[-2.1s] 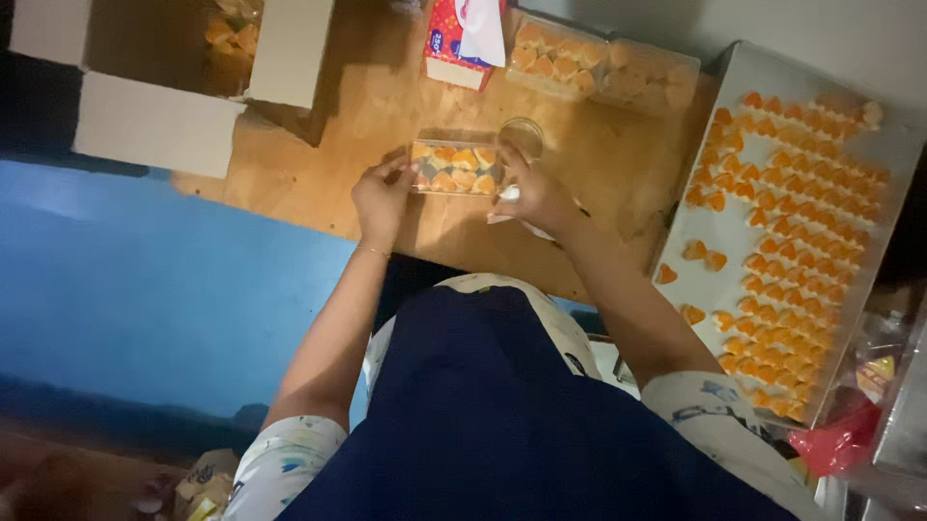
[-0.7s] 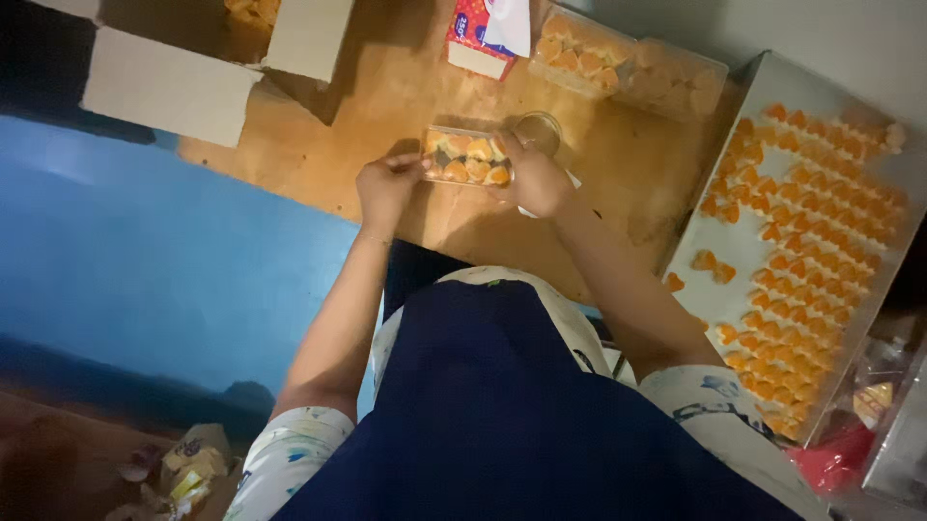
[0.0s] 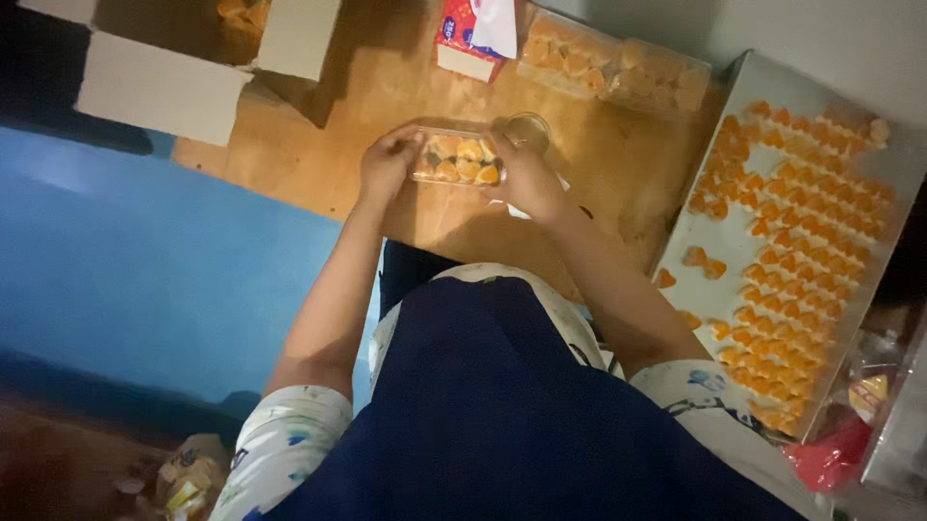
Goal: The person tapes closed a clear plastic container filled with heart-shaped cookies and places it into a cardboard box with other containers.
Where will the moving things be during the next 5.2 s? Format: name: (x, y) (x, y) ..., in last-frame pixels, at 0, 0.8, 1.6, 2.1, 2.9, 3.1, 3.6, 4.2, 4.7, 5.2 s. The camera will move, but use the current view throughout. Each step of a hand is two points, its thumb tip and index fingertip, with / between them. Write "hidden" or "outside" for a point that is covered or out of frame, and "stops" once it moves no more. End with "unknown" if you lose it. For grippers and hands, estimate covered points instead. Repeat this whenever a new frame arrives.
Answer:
clear plastic lid: (456, 156) (460, 156) (459, 157) (461, 155) (419, 212) (400, 207) (387, 220) (386, 219) (391, 224) (391, 226)
clear plastic lid: (569, 52) (569, 52) (569, 52) (569, 52) (569, 52) (569, 52) (554, 39) (462, 153) (453, 149) (449, 153)
white tissue: (521, 210) (528, 207) (523, 209) (550, 185) (594, 146) (632, 138) stops
left hand: (427, 142)/(423, 131) (433, 136)/(425, 128) (433, 138)/(428, 130) (430, 139)/(418, 131) (407, 254)/(396, 192) (391, 244)/(375, 188) (376, 266)/(354, 209) (374, 271)/(349, 219) (380, 273)/(355, 220) (382, 276)/(357, 222)
right hand: (481, 201)/(488, 139) (481, 205)/(493, 143) (481, 203)/(494, 144) (479, 204)/(495, 140) (579, 150)/(608, 120) (568, 93)/(591, 39) (561, 71)/(566, 27) (475, 207)/(481, 140) (463, 198)/(466, 136) (458, 198)/(462, 136)

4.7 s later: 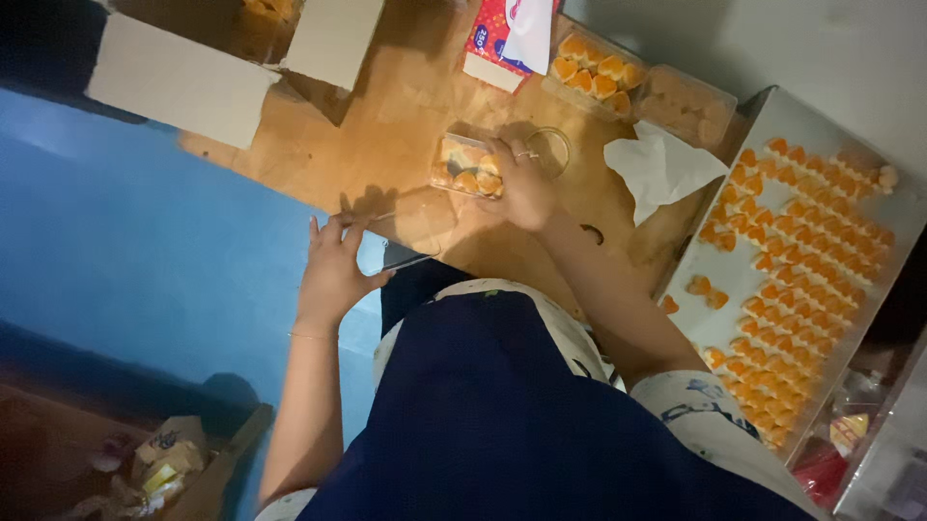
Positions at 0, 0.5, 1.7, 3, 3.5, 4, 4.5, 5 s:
clear plastic lid: (406, 232) (406, 234) (445, 232) (603, 70) stops
left hand: (390, 280)/(370, 225) (392, 283)/(371, 227) (441, 277)/(433, 210) (440, 231)/(442, 185) (442, 174)/(429, 169) (444, 177)/(436, 174) stops
right hand: (479, 209)/(489, 147) (475, 209)/(485, 147) (440, 289)/(438, 211) (582, 106)/(606, 55) (505, 211)/(527, 143) (496, 220)/(511, 152) (500, 212)/(512, 149) (495, 211)/(511, 147)

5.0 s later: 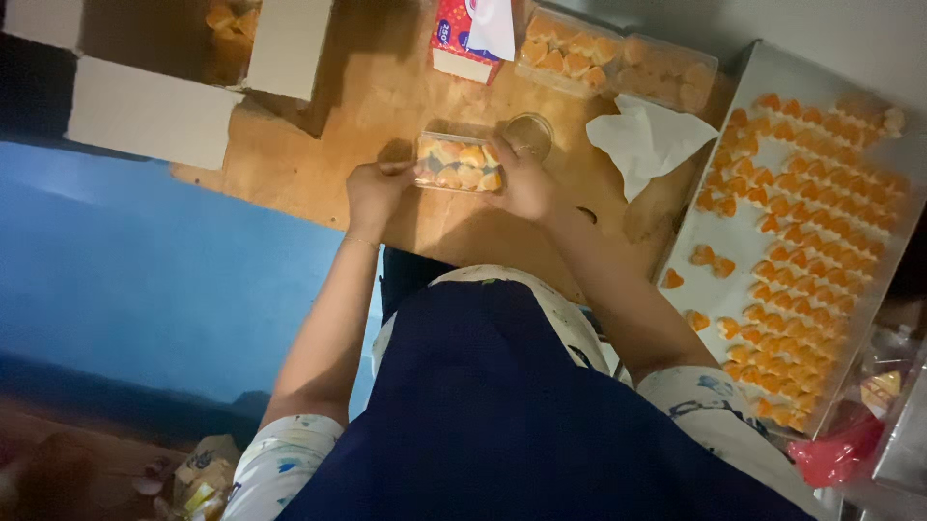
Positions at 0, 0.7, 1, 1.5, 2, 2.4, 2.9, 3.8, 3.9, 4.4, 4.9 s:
clear plastic container of heart cookies: (459, 165) (458, 164) (462, 164) (458, 167) (463, 167) (468, 165) (464, 166) (467, 167) (467, 165) (460, 162) (436, 171)
clear plastic lid: (459, 161) (458, 161) (462, 162) (458, 163) (463, 164) (468, 162) (464, 164) (467, 164) (467, 162) (460, 159) (436, 168)
white tissue: (645, 140) (645, 140) (645, 140) (645, 140) (645, 140) (645, 140) (645, 140) (645, 140) (645, 140) (571, 150) (486, 155)
left hand: (422, 174)/(417, 171) (422, 175)/(417, 172) (429, 164)/(417, 147) (429, 145)/(425, 134) (437, 151)/(439, 126) (492, 184)/(471, 144) (485, 183)/(472, 143) (491, 176)/(479, 151) (484, 171)/(474, 150) (462, 205)/(402, 134) (451, 199)/(424, 143)
right hand: (480, 202)/(487, 136) (483, 204)/(490, 141) (480, 206)/(487, 138) (480, 205)/(486, 143) (479, 206)/(485, 143) (485, 201)/(504, 134) (492, 155)/(505, 146) (505, 169)/(511, 143) (545, 155)/(549, 133) (581, 148)/(587, 140) (417, 170)/(432, 136)

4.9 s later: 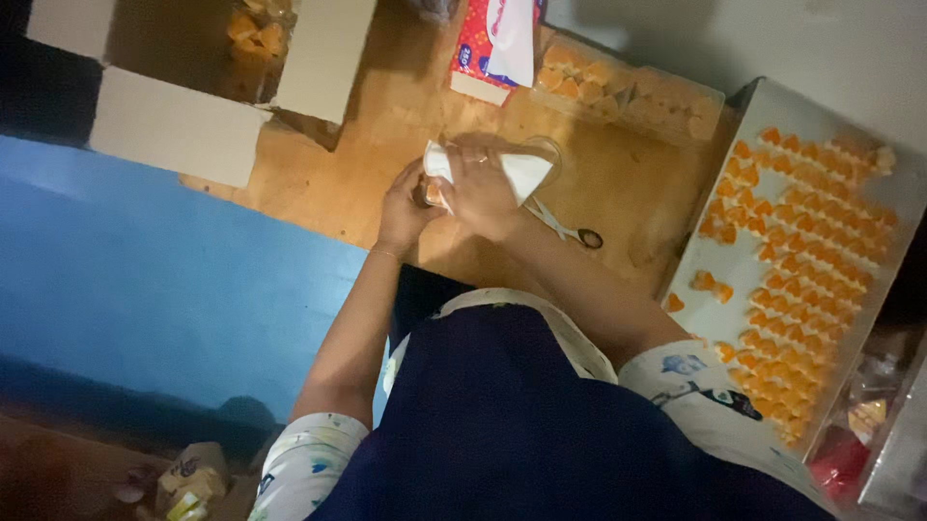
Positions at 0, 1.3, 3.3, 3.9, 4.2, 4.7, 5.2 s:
clear plastic container of heart cookies: (452, 187) (460, 180) (485, 186) (483, 173) (476, 184) stops
clear plastic lid: (452, 184) hidden (485, 183) (483, 170) (476, 181) stops
white tissue: (500, 172) (479, 174) (562, 192) (643, 233) stops
roll of yellowish clear tape: (540, 158) (540, 158) (540, 158) (540, 158) (549, 168) (570, 175) (517, 300)
left hand: (464, 215)/(440, 158) (470, 221)/(461, 193) (526, 176)/(516, 156) (519, 209)/(528, 187) (469, 283)/(479, 256) (355, 346)/(350, 336) (529, 333)/(533, 310)
right hand: (432, 185)/(448, 151) (438, 154)/(452, 166) (563, 235)/(562, 210) (554, 215)/(562, 202) (538, 189)/(537, 180) (576, 222)/(577, 214) (536, 327)/(531, 308)

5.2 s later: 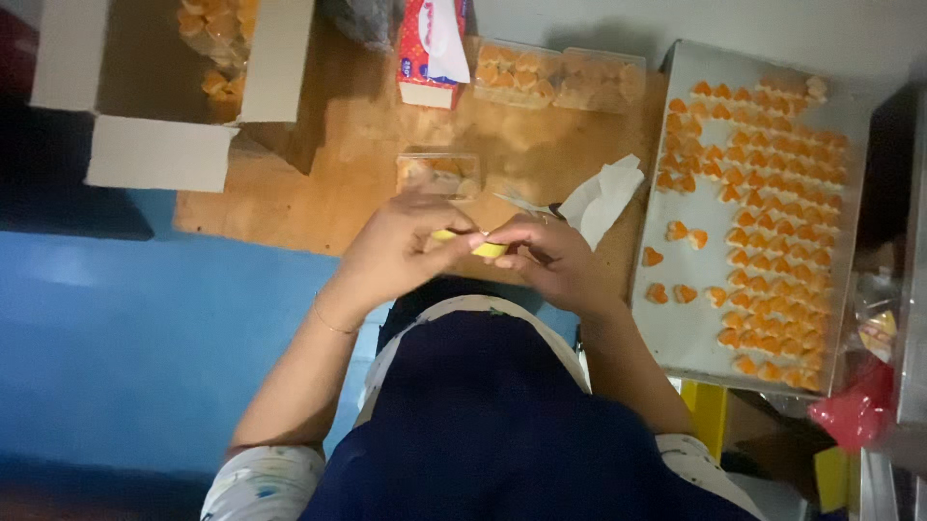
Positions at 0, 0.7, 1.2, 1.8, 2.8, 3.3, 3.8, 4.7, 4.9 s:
roll of yellowish clear tape: (471, 239) (475, 280) (471, 273) (473, 267) (462, 247) (456, 269) stops
left hand: (482, 258)/(482, 238) (445, 291)/(449, 294) (467, 309)/(466, 305) (467, 302)/(468, 302) (465, 290)/(489, 270) (469, 302)/(462, 317) (465, 314)/(467, 322) stops
right hand: (498, 266)/(489, 248) (514, 295)/(522, 254) (499, 302)/(497, 274) (492, 295)/(489, 269) (476, 283)/(480, 242) (473, 282)/(475, 277) (479, 296)/(481, 279) (484, 290)/(486, 271) (484, 284)/(483, 274)

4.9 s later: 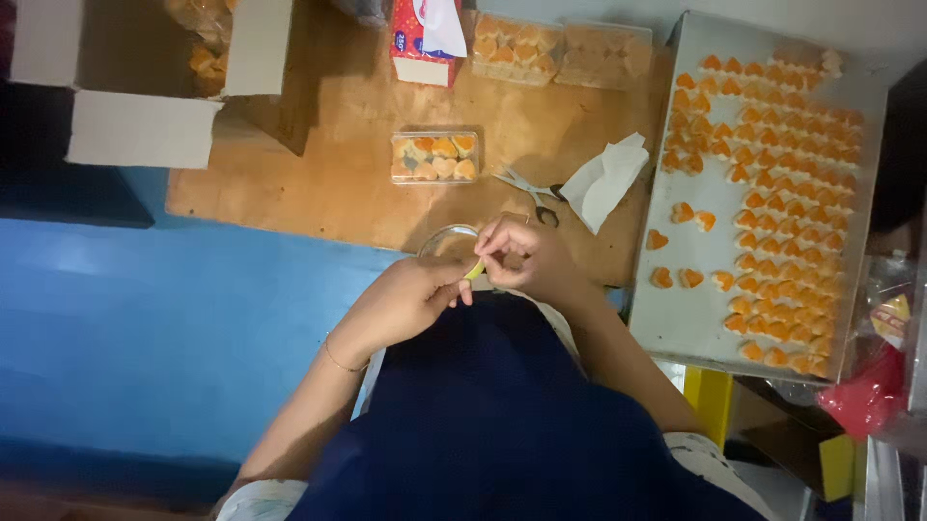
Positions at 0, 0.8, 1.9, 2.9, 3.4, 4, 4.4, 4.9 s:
roll of yellowish clear tape: (452, 255) (456, 248) (432, 202) (461, 254) (466, 259) (441, 267) (430, 256) (420, 245)
left hand: (464, 292)/(467, 308) (460, 282)/(465, 302) (449, 242)/(462, 237) (457, 254)/(452, 283) (449, 265)/(451, 291) (423, 293)/(440, 293) (427, 287)/(438, 283) (423, 282)/(433, 280)
right hand: (482, 266)/(481, 256) (474, 274)/(476, 253) (463, 229)/(461, 219) (504, 231)/(506, 232) (516, 233)/(508, 236) (470, 276)/(461, 275) (437, 284)/(438, 274) (439, 265)/(441, 263)

